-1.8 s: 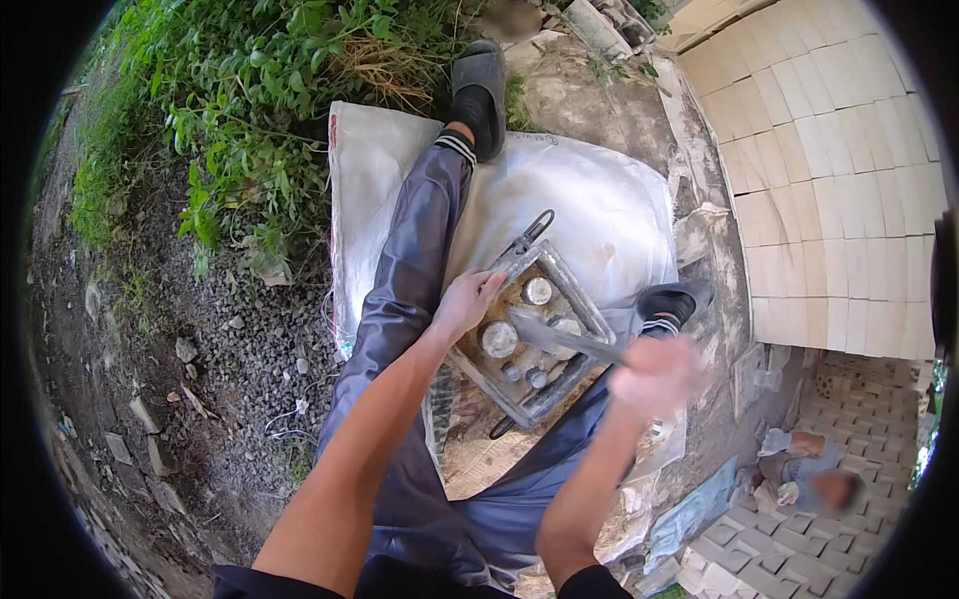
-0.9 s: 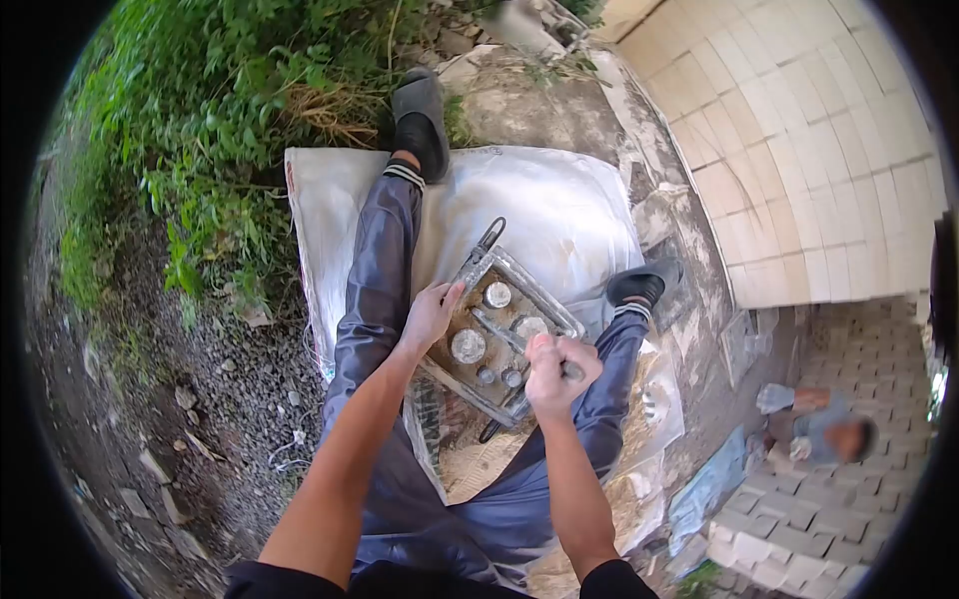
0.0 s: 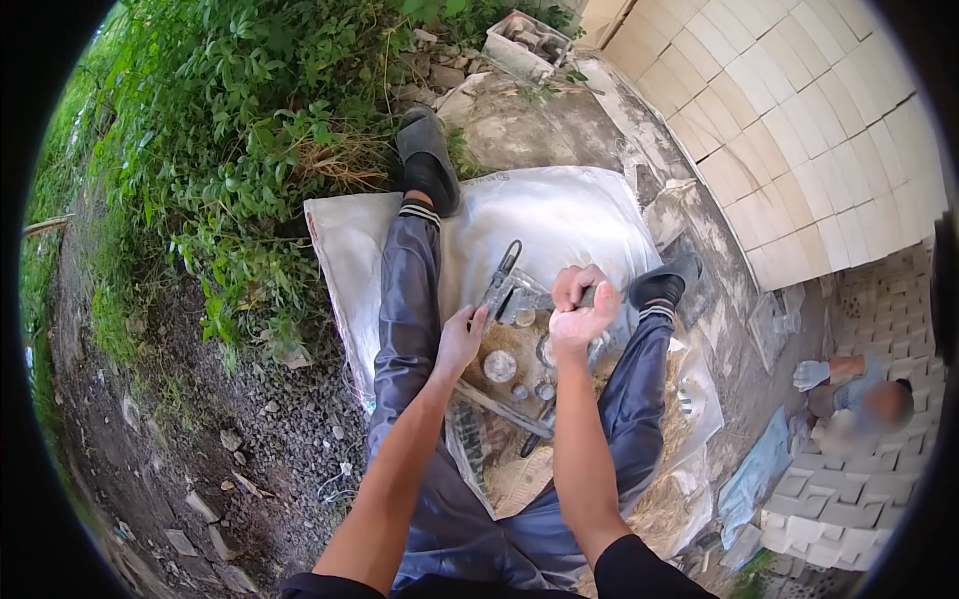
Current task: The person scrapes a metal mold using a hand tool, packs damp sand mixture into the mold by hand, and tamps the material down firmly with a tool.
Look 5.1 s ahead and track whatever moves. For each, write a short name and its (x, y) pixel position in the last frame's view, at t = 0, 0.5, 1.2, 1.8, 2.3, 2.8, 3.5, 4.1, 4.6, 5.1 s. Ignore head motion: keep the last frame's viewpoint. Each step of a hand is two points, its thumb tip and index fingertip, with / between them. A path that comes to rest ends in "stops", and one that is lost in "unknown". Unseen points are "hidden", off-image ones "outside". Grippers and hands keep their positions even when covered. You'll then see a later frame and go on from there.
metal tamper with flat head: (551, 299) (540, 300) (560, 314) (571, 306) (546, 343) (622, 389) (599, 403) (599, 423) (568, 405) (579, 385)
left hand: (484, 309)/(478, 318) (484, 308)/(477, 319) (485, 310)/(478, 321) (485, 308)/(477, 320) (488, 309)/(485, 319) (498, 343)/(501, 324) (636, 383)/(622, 372) (649, 400)/(638, 390) (617, 385)/(608, 380) (611, 393)/(584, 372)
right hand: (613, 284)/(582, 295) (585, 273)/(564, 280) (644, 303)/(606, 318) (639, 277)/(608, 305) (598, 329)/(561, 348) (678, 354)/(647, 383) (764, 412)/(746, 365) (747, 387)/(701, 332) (714, 357)/(635, 316) (666, 422)/(671, 397)

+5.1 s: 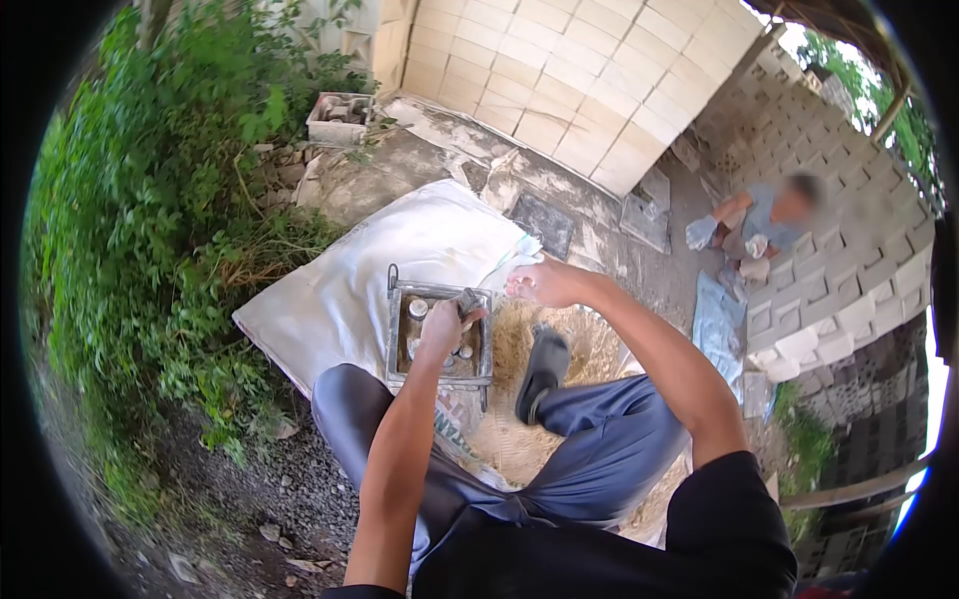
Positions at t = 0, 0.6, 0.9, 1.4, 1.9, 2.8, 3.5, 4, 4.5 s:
metal tamper with flat head: (463, 319) (480, 297) (472, 302) (477, 297) (482, 304) (487, 307) (480, 310) (482, 312) (491, 300)
left hand: (484, 311)/(464, 311) (487, 260)/(477, 281) (485, 273)/(479, 296) (490, 302)/(483, 292) (487, 309)/(480, 295) (495, 316)/(490, 306) (494, 323)/(490, 312) (488, 322)/(488, 309) (424, 387)/(428, 341)
right hand: (516, 298)/(520, 288) (536, 271)/(531, 265) (524, 247)/(515, 240) (480, 267)/(485, 284) (485, 271)/(491, 292) (485, 284)/(475, 292) (471, 288)/(465, 294) (472, 283)/(469, 290) (490, 266)/(494, 293)

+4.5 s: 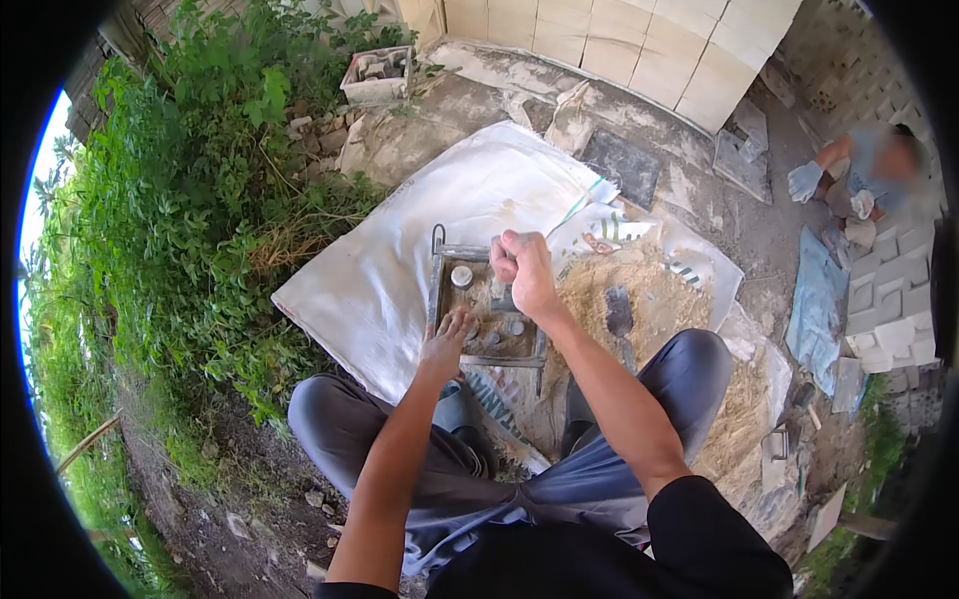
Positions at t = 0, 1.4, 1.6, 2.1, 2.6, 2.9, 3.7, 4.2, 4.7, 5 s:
metal tamper with flat head: (508, 285) (507, 317) (502, 318) (505, 307) (488, 299) (488, 310) (472, 318) (481, 314) (537, 286) (594, 271)
right hand: (504, 238)/(515, 274) (516, 254)/(515, 291) (506, 264)/(503, 295) (509, 249)/(516, 286) (519, 226)/(508, 269) (540, 241)/(531, 281) (452, 273)/(472, 301) (467, 277)/(467, 303) (559, 216)/(559, 255) (606, 204)/(606, 249)

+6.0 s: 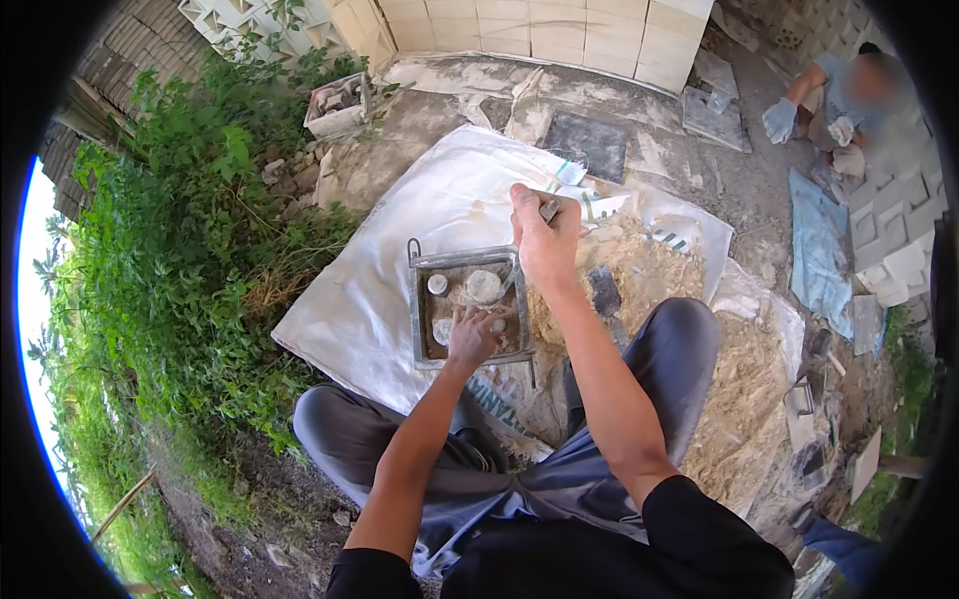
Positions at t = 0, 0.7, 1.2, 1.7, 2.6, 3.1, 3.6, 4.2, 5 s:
metal tamper with flat head: (523, 258) (522, 257) (553, 242) (531, 218) (515, 235) stops
dark metal trowel: (608, 302) (608, 302) (608, 302) (608, 302) (608, 302) (636, 294) (658, 316) (647, 374) (640, 458)
white sack with green and orange print: (592, 314) (592, 314) (592, 314) (592, 314) (592, 314) (592, 314) (592, 314) (592, 314) (593, 341)
left hand: (497, 333)/(496, 318) (475, 348)/(470, 310) (488, 348)/(476, 318) (505, 296)/(503, 295) (573, 305)/(571, 290) (594, 333)/(569, 304) (589, 325)/(574, 297) (538, 391)/(540, 390) (565, 454)/(570, 451)
right hand: (513, 187)/(520, 229) (503, 209)/(505, 252) (548, 171)/(550, 219) (493, 180)/(505, 193) (602, 239)/(609, 243) (636, 311)/(645, 306) (652, 339)/(655, 341) (623, 392)/(629, 400) (615, 456)/(614, 458)

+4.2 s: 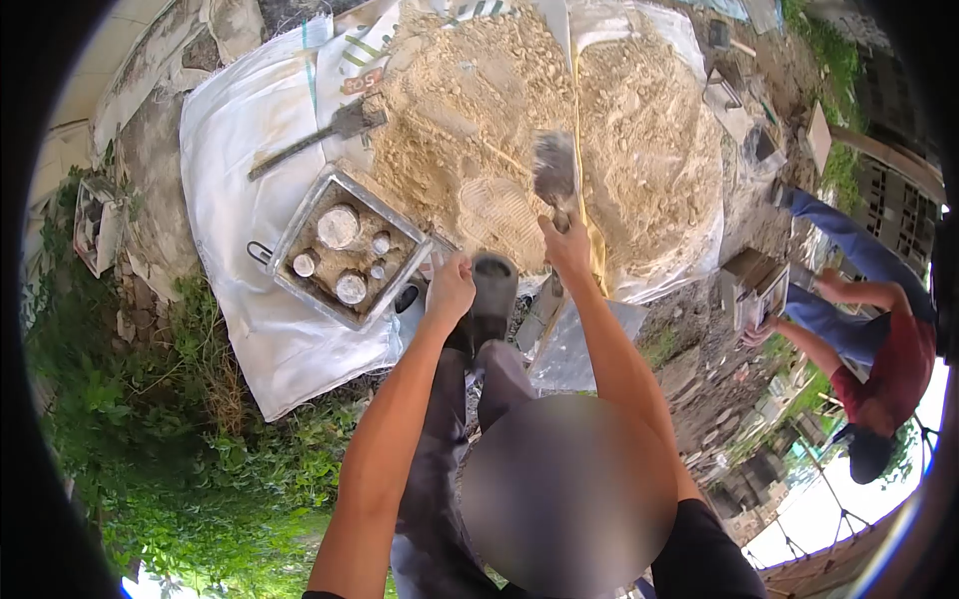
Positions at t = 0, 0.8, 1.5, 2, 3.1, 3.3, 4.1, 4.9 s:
dark metal trowel: (556, 187) (599, 251) (591, 193) (616, 242) (525, 202) (503, 207) (383, 245) (517, 204)
white sack with green and orange print: (469, 132) (476, 152) (484, 126) (472, 156) stops
left hand: (466, 271)/(467, 266) (531, 280)/(533, 273) (476, 275)/(481, 272) (525, 287)/(530, 281) (492, 170)/(463, 147) (449, 154)/(439, 159) (316, 277)/(312, 261) (362, 235)/(341, 232)
right hand: (544, 220)/(554, 220) (575, 263)/(575, 263) (547, 203)/(550, 201) (591, 260)/(602, 260) (517, 199)/(522, 209) (496, 205)/(503, 215) (410, 273)/(420, 263) (494, 233)/(505, 222)

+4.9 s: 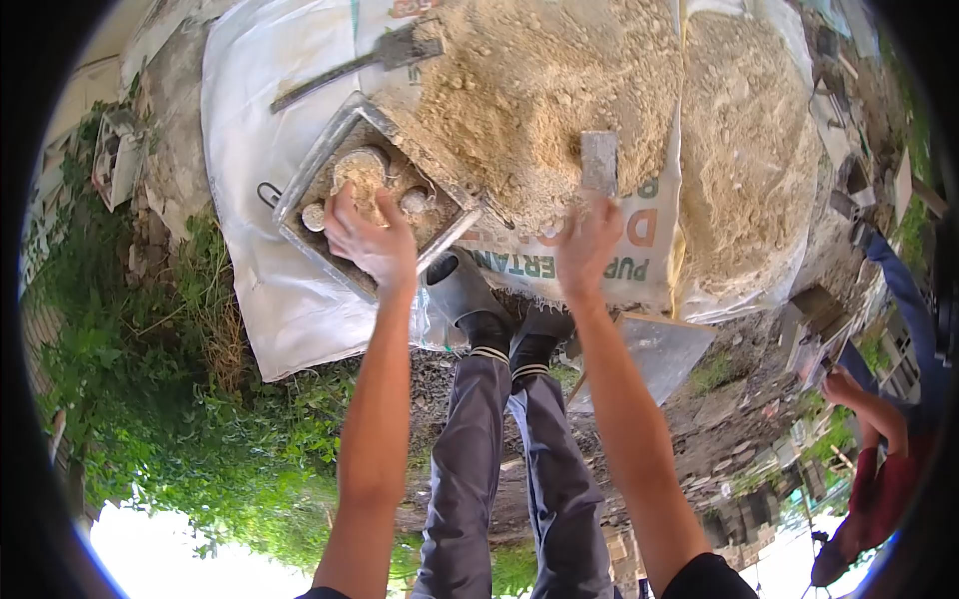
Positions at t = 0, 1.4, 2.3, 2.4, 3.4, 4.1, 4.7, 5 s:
dark metal trowel: (599, 180) (599, 183) (632, 67) (620, 88) (423, 252) (654, 169) (562, 212) (569, 224)
left hand: (385, 188)/(357, 181) (555, 196)/(543, 166) (529, 69)/(520, 55) (533, 83)/(525, 73) (317, 242)/(333, 212) (543, 163)/(530, 133) (517, 155)/(519, 144) (492, 171)/(492, 146)
right hand: (563, 212)/(580, 200) (600, 237)/(615, 221) (634, 97)/(638, 115) (620, 120)/(624, 137) (415, 258)/(430, 249) (638, 195)/(639, 206) (558, 207)/(558, 221) (560, 218)/(564, 232)

